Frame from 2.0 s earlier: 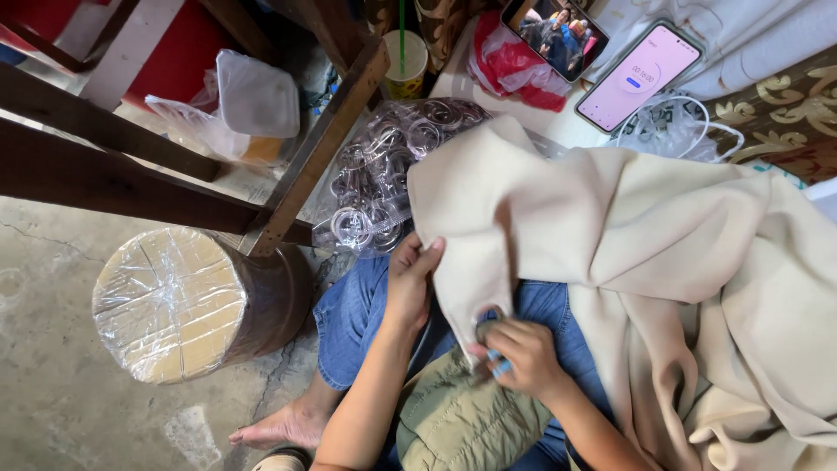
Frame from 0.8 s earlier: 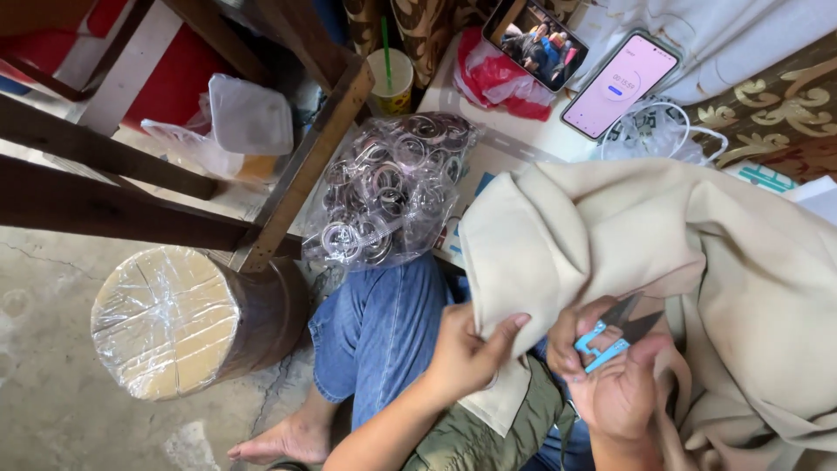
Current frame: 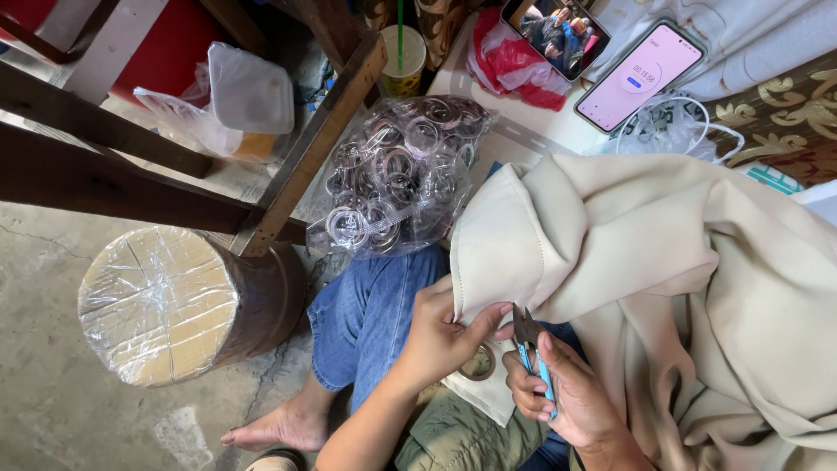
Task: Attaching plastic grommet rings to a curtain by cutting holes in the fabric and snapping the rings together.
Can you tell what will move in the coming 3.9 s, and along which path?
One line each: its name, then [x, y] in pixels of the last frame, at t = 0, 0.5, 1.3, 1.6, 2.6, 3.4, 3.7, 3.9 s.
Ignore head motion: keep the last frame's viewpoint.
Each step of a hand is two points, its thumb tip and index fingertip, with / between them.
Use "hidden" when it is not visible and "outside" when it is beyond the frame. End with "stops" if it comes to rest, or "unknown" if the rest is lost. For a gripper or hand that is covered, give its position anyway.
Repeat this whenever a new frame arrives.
blue-handled thread snips: [532, 351] [526, 347] [524, 352] [528, 348] [537, 356] [554, 353] stops
left hand: [503, 312]/[501, 301] [494, 309]/[497, 306] [495, 314]/[492, 311] [503, 316]/[500, 311] [510, 308]/[502, 302] [524, 310]/[513, 306] stops
right hand: [546, 337]/[500, 337] [530, 329]/[502, 335] [527, 334]/[504, 344] [526, 334]/[512, 345] [555, 347]/[508, 352] [572, 340]/[527, 347] stops

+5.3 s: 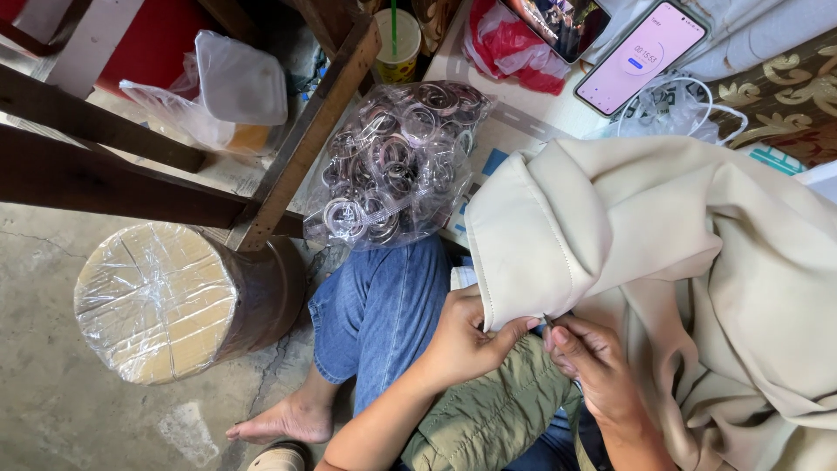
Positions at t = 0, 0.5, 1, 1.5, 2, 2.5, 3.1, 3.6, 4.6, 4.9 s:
blue-handled thread snips: [558, 343] [565, 345] [563, 332] [584, 342] [586, 345] [581, 351] [579, 346] [570, 330] stops
left hand: [528, 324]/[523, 321] [528, 319]/[528, 313] [533, 327]/[529, 323] [534, 340]/[532, 333] [535, 348]/[519, 347] [523, 348]/[516, 345] [523, 343]/[520, 340] [520, 326]/[519, 324] [519, 306]/[524, 293] [513, 302]/[519, 284]
right hand: [558, 332]/[549, 350] [576, 325]/[541, 332] [564, 328]/[556, 348] [564, 347]/[563, 335] [568, 354]/[572, 341] [570, 349]/[592, 320] [571, 341]/[599, 325] [566, 329]/[589, 325] [555, 334]/[570, 313] [551, 329]/[570, 309]

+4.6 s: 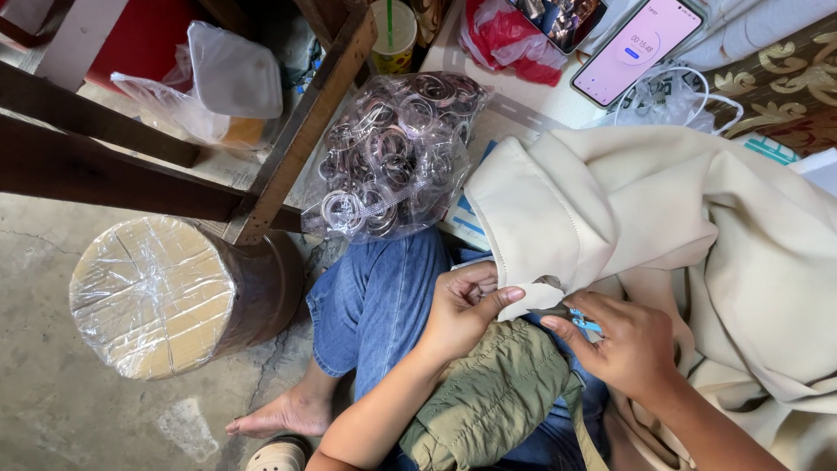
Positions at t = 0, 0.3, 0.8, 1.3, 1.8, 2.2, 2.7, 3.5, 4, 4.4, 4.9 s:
cream curtain fabric: [677, 255] [678, 258] [679, 256] [680, 258] [679, 259] [680, 259] [679, 262] [657, 263] [663, 259] [666, 259] [674, 258]
blue-handled thread snips: [573, 318] [569, 314] [569, 319] [565, 320] [568, 323] [563, 327] [555, 330] [482, 341] [487, 338] [492, 340] [493, 342]
small round cream fabric cutout: [538, 296] [539, 287] [544, 290] [547, 287] [554, 292] [560, 305] [558, 299] [453, 341] hidden hidden hidden
left hand: [517, 294]/[522, 281] [511, 291]/[517, 272] [509, 295]/[514, 274] [515, 300]/[513, 275] [524, 302]/[519, 273] [534, 309]/[527, 277] [525, 305]/[516, 271] [438, 342]/[435, 342] [348, 246]/[348, 226] [393, 158]/[388, 144] [398, 160]/[396, 146]
right hand: [553, 321]/[567, 300] [549, 316]/[567, 296] [549, 322]/[580, 298] [546, 319]/[580, 297] [547, 318]/[584, 287] [547, 323]/[583, 294] [530, 331]/[567, 293] [485, 344]/[477, 305] [493, 338]/[481, 304] [497, 341]/[488, 306] [500, 342]/[490, 309]

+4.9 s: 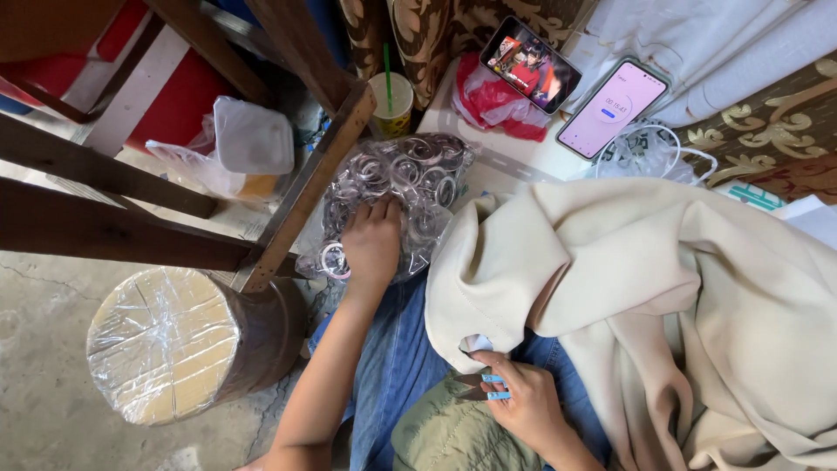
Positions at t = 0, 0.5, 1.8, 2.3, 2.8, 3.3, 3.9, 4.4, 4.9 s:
cream curtain fabric: [651, 305] [646, 306] [629, 304] [640, 306] stops
blue-handled thread snips: [483, 387] [486, 385] [578, 356] [583, 354] [576, 335] [572, 365] [569, 364] [543, 366] [547, 367]
silver plastic grommet ring: hidden hidden [520, 355] [509, 348] [501, 356] [493, 374] [498, 349] [495, 347] [500, 359]
left hand: [391, 214]/[390, 201] [388, 247]/[378, 238] [429, 316]/[444, 287] [472, 338]/[486, 306] [485, 359]/[489, 342] [474, 381]/[483, 364] [487, 346]/[485, 340] [483, 340]/[468, 346] [489, 360]/[485, 355]
right hand: [490, 387]/[479, 354] [481, 388]/[476, 350] [540, 355]/[540, 345] [528, 354]/[538, 340] [519, 359]/[540, 337] [514, 377]/[514, 347] [518, 355]/[531, 359] [496, 367]/[509, 352] [504, 365]/[521, 370]

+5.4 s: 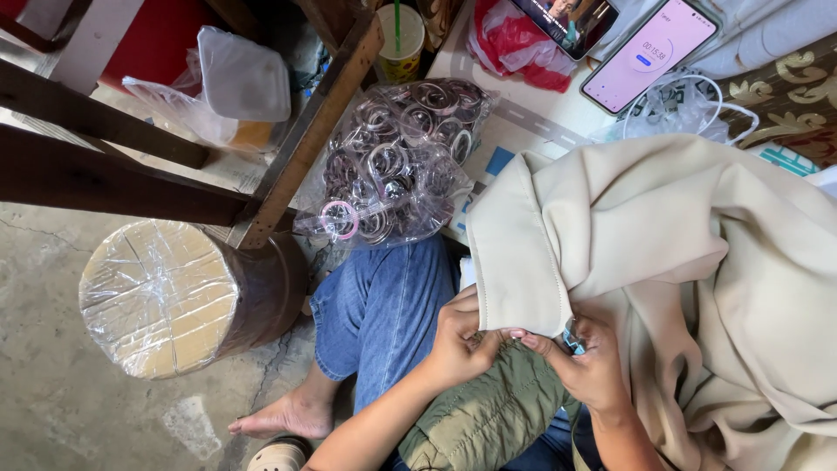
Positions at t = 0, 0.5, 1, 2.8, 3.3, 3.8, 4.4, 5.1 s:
cream curtain fabric: [681, 264] [684, 263] [682, 265] [829, 332] outside [711, 276] [699, 287] [678, 281]
blue-handled thread snips: [573, 340] [574, 318] [553, 313] hidden hidden hidden [629, 305] [428, 398]
silver plastic grommet ring: [514, 335] [520, 302] [507, 287] hidden hidden [644, 359] [619, 372] [601, 381]
left hand: [510, 331]/[516, 330] [511, 312]/[505, 296] [495, 298]/[492, 283] [723, 150]/[715, 159] outside [511, 215]/[530, 177] [525, 241]/[550, 244] [527, 279]/[500, 251]
right hand: [530, 341]/[532, 332] [538, 307]/[547, 303] [522, 308]/[528, 300] unknown

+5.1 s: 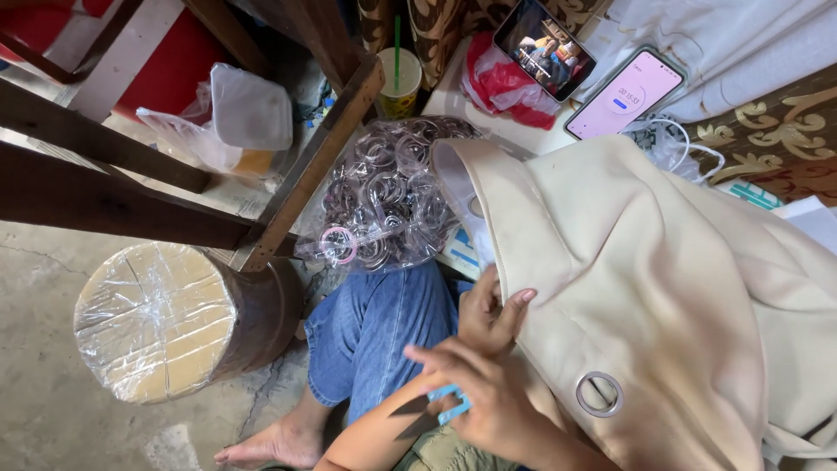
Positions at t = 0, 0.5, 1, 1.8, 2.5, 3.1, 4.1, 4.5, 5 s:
blue-handled thread snips: [435, 409] [639, 353] [610, 332] [568, 358] [564, 351] [555, 351] [569, 359] [572, 357] [570, 349]
silver plastic grommet ring: [599, 394] [599, 408] [563, 374] hidden hidden hidden hidden hidden hidden
left hand: [527, 296]/[501, 269] [525, 340]/[517, 332] [494, 273]/[516, 267] [534, 322]/[530, 315] [528, 322]/[531, 316] [525, 328]/[523, 325] [538, 332]/[537, 320] [550, 322]/[547, 323] [550, 324]/[547, 322]
right hand: [459, 398]/[421, 358] [586, 367]/[592, 359] [572, 346]/[579, 336] [584, 343]/[544, 349] [576, 341]/[539, 343] [556, 340]/[547, 360] [590, 345]/[543, 344] [582, 344]/[557, 359] [579, 341]/[560, 364]

